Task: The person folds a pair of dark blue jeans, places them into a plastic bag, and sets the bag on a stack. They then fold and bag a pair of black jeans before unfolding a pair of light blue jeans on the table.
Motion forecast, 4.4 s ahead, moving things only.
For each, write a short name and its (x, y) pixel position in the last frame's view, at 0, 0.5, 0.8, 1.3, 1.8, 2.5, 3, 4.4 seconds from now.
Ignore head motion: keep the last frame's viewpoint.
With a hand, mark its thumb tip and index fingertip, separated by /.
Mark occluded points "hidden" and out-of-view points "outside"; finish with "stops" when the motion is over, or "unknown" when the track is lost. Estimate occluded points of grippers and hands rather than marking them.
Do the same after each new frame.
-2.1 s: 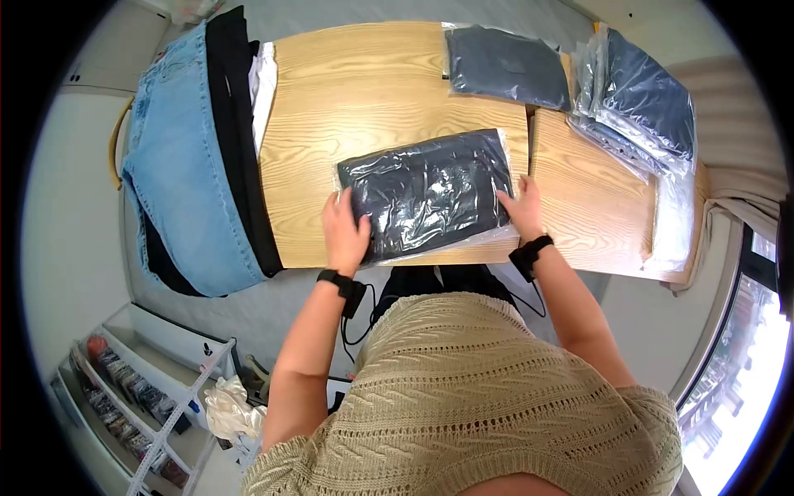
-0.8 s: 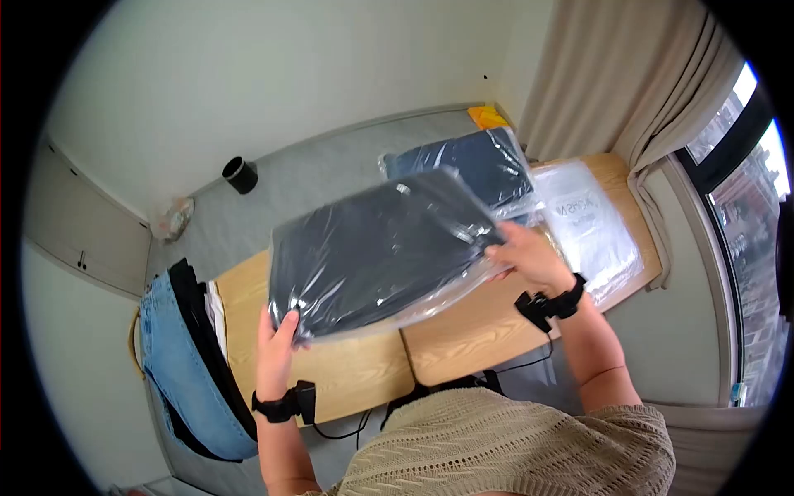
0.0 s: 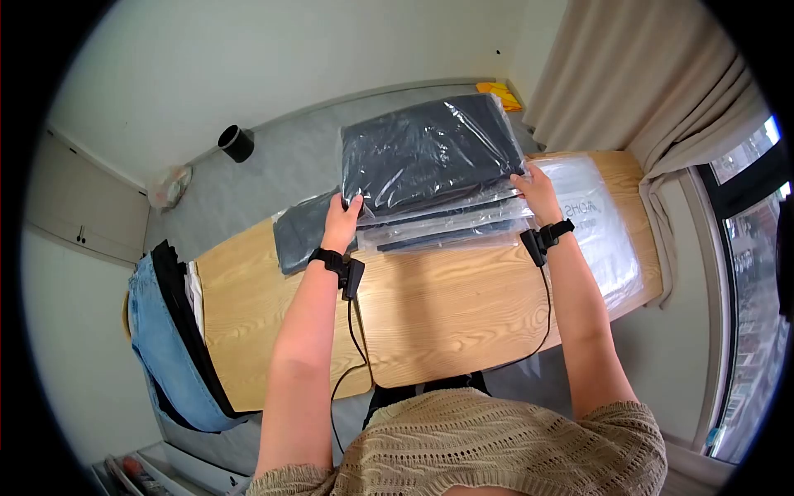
light blue jeans: (164, 350) (164, 350) (164, 350) (159, 359) (161, 355) (144, 386) (202, 370) (231, 462)
left hand: (359, 192)/(350, 194) (236, 309)/(226, 300) (209, 411)/(200, 405) (199, 386)/(194, 383) (194, 377)/(193, 378) (194, 417)/(193, 411) (149, 376)/(144, 367) (172, 488)/(167, 479)
right hand: (512, 173)/(513, 164) (522, 212)/(518, 204) (455, 273)/(451, 266) (257, 341)/(257, 337) (194, 354)/(195, 351) (185, 377)/(191, 384) (267, 375)/(273, 372) (338, 429)/(337, 412)

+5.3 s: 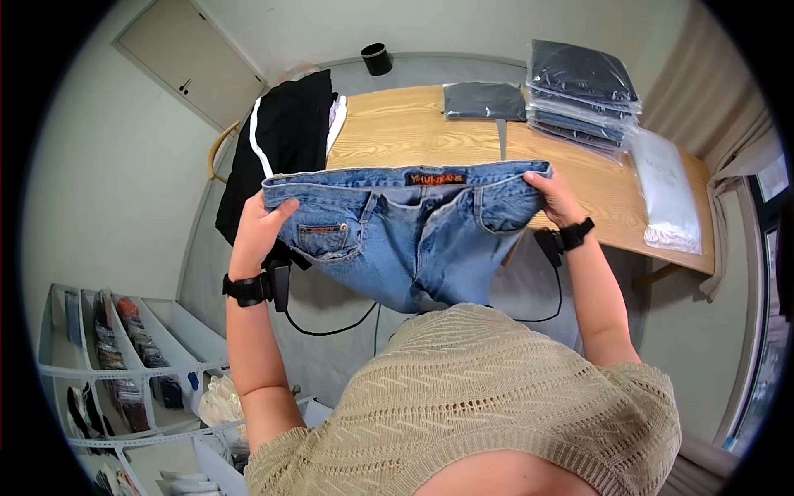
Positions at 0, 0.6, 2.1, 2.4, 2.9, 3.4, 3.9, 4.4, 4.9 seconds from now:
light blue jeans: (409, 242) (389, 243) (442, 222) (447, 230) (459, 185) (398, 185) (419, 184) (481, 178) (440, 166)
left hand: (297, 197)/(298, 188) (273, 188)/(290, 183) (419, 185)/(428, 139) (436, 198)/(434, 171) (457, 139)/(444, 119) (285, 76)/(292, 49) (207, 84)/(197, 82) (325, 134)/(320, 135) (328, 156)/(321, 158)
right hand: (525, 170)/(520, 164) (557, 217)/(544, 194) (460, 185)/(459, 167) (464, 191)/(461, 167) (491, 260)/(499, 231) (507, 252)/(509, 243) (531, 267)/(532, 261) (614, 196)/(619, 191) (525, 135)/(525, 127)

